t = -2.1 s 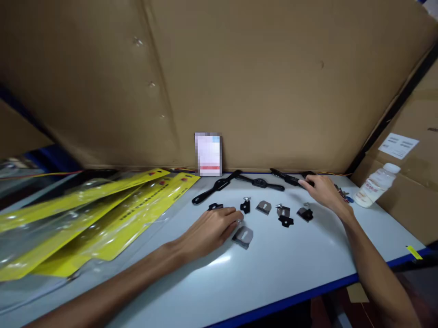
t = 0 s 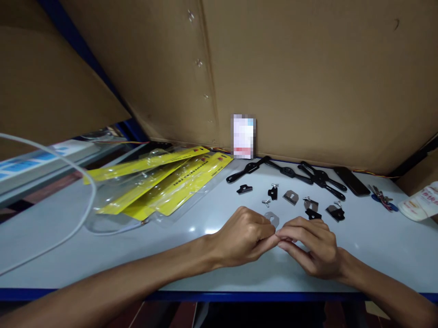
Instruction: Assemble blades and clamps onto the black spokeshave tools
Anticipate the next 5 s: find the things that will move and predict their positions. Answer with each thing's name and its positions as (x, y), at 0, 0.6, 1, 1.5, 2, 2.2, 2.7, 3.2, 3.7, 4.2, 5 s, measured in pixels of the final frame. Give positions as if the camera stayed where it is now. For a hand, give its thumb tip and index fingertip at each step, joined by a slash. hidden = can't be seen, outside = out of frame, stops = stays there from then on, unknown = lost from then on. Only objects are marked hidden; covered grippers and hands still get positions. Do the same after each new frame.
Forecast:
black spokeshave body: (251, 168) (251, 168) (252, 166) (247, 177) (238, 188) (236, 190) (253, 200) (259, 189) (259, 181) stops
black spokeshave body: (322, 176) (322, 176) (322, 176) (322, 176) (322, 176) (322, 176) (321, 176) (324, 174) (286, 206) (272, 209) (274, 212)
slotted steel blade: (272, 220) (272, 220) (272, 220) (272, 220) (272, 220) (272, 220) (272, 220) (272, 220) (272, 220) (272, 220) (309, 205)
black clamp plate: (244, 190) (244, 190) (255, 188) (294, 189) stops
left hand: (282, 234)/(261, 250) (236, 164)/(244, 160) (238, 178)/(249, 173) (227, 192)/(242, 185) (220, 197)/(229, 193) (214, 196)/(229, 192) (234, 196)/(251, 197) (245, 190)/(253, 187) (247, 180)/(251, 175) (267, 212)/(266, 208) (264, 212)/(267, 210)
right hand: (281, 240)/(275, 238) (243, 230)/(239, 203) (256, 202)/(252, 186) (297, 197)/(292, 184) (298, 182)/(294, 176) (296, 183)/(292, 181) (332, 176)/(329, 175) (333, 180)/(329, 178) (304, 207)/(299, 207) (313, 187)/(311, 194) (307, 213)/(308, 201)

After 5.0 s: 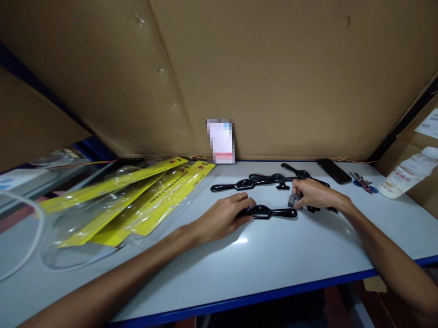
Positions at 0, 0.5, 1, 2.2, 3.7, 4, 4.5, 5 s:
slotted steel blade: (294, 200) (276, 200) (265, 211) (267, 212) (267, 212) hidden hidden hidden
black clamp plate: (304, 193) (304, 193) (304, 193) hidden (279, 202) (267, 213) stops
left hand: (251, 214)/(255, 211) (256, 221)/(261, 213) (250, 218)/(258, 214) (249, 215)/(266, 211) (252, 215)/(258, 212) (253, 214)/(258, 214) (252, 215)/(257, 213) (248, 214)/(265, 213)
right hand: (295, 207)/(295, 196) (277, 198)/(280, 198) (270, 206)/(266, 210) (273, 199)/(270, 203) (278, 200)/(280, 200) (271, 208)/(269, 211) (282, 183)/(280, 187) (303, 185)/(299, 187)

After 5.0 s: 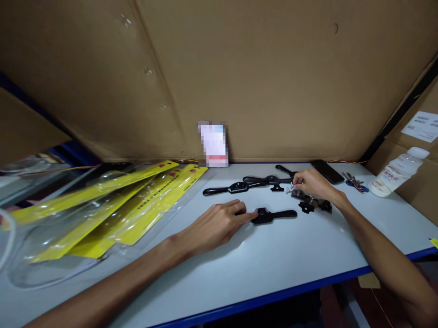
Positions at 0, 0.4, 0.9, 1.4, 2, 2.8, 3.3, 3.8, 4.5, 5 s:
small silver thumb screw: (289, 190) (285, 188) (269, 203) hidden hidden hidden (263, 212) (261, 207) stops
right hand: (297, 186)/(294, 188) (288, 192)/(287, 195) (268, 201)/(269, 204) (262, 205)/(263, 211) (259, 205)/(259, 210) (258, 204)/(258, 210) (265, 215)/(255, 213) (261, 207)/(260, 211) (264, 202)/(264, 208) (264, 208)/(260, 208)

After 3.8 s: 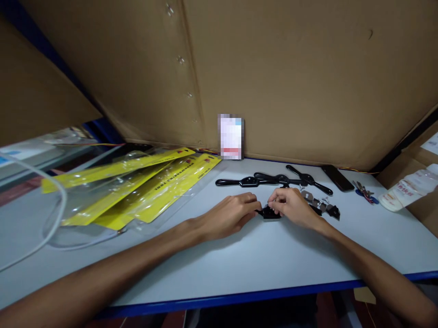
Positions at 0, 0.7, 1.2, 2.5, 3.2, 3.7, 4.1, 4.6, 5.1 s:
left hand: (256, 212)/(262, 214) (253, 212)/(268, 211) (254, 212)/(268, 210) (255, 212)/(269, 212) (254, 212)/(268, 211) (255, 212)/(269, 211) (254, 212)/(268, 212) (251, 212)/(268, 205) (255, 211)/(265, 208)
right hand: (270, 205)/(269, 208) (274, 200)/(273, 206) (273, 206)/(270, 206) (273, 202)/(274, 212) (272, 203)/(280, 217) (273, 202)/(279, 214) (273, 203)/(273, 211) (278, 220)/(275, 212) (279, 216)/(280, 214)

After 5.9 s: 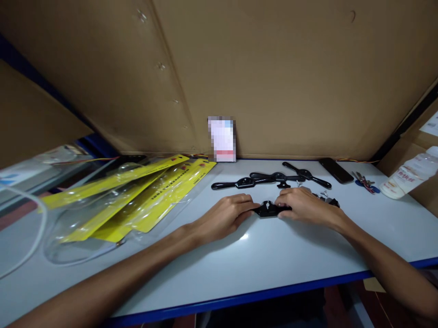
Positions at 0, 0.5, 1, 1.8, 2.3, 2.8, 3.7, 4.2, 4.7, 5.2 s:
black spokeshave body: (268, 211) (267, 212) (266, 211) (265, 211) (265, 210) (266, 210) (265, 209) (265, 208) (259, 205) (260, 204)
black clamp plate: (268, 210) (267, 210) (266, 209) (265, 209) (265, 209) (266, 209) (265, 207) (265, 206) (259, 203) (260, 202)
small silver thumb screw: (268, 205) (267, 205) (266, 205) (267, 203) (264, 203) (266, 203) (265, 202) (265, 201) (259, 199) (259, 199)
left hand: (252, 210)/(264, 207) (248, 212)/(266, 202) (248, 212)/(266, 203) (250, 211)/(266, 202) (250, 210)/(265, 202) (250, 210)/(264, 202) (250, 210)/(260, 208) (250, 210)/(261, 206) (244, 204)/(252, 203) (249, 208)/(247, 210)
right hand: (281, 212)/(281, 213) (282, 211)/(273, 209) (282, 210)/(275, 208) (268, 204)/(267, 204) (277, 187)/(279, 190) (288, 191)/(287, 192) (270, 201)/(277, 206) (272, 197)/(281, 207) (322, 176)/(322, 175) (317, 182)/(315, 178)

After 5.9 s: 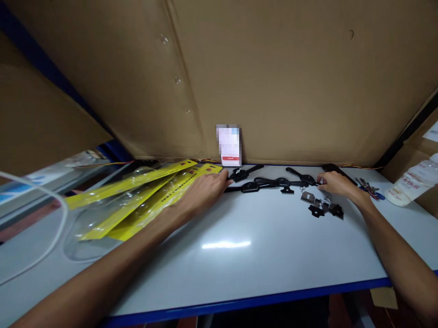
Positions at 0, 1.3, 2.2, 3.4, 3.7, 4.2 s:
black spokeshave body: (308, 179) (312, 180) (269, 214) (275, 221) stops
left hand: (230, 181)/(224, 183) (242, 189)/(243, 187) (255, 208)/(254, 209) (259, 221)/(264, 223) stops
right hand: (320, 187)/(317, 183) (324, 188)/(320, 186) (286, 221)/(287, 220) (286, 194)/(288, 191) (288, 197)/(287, 193) (293, 192)/(292, 196)

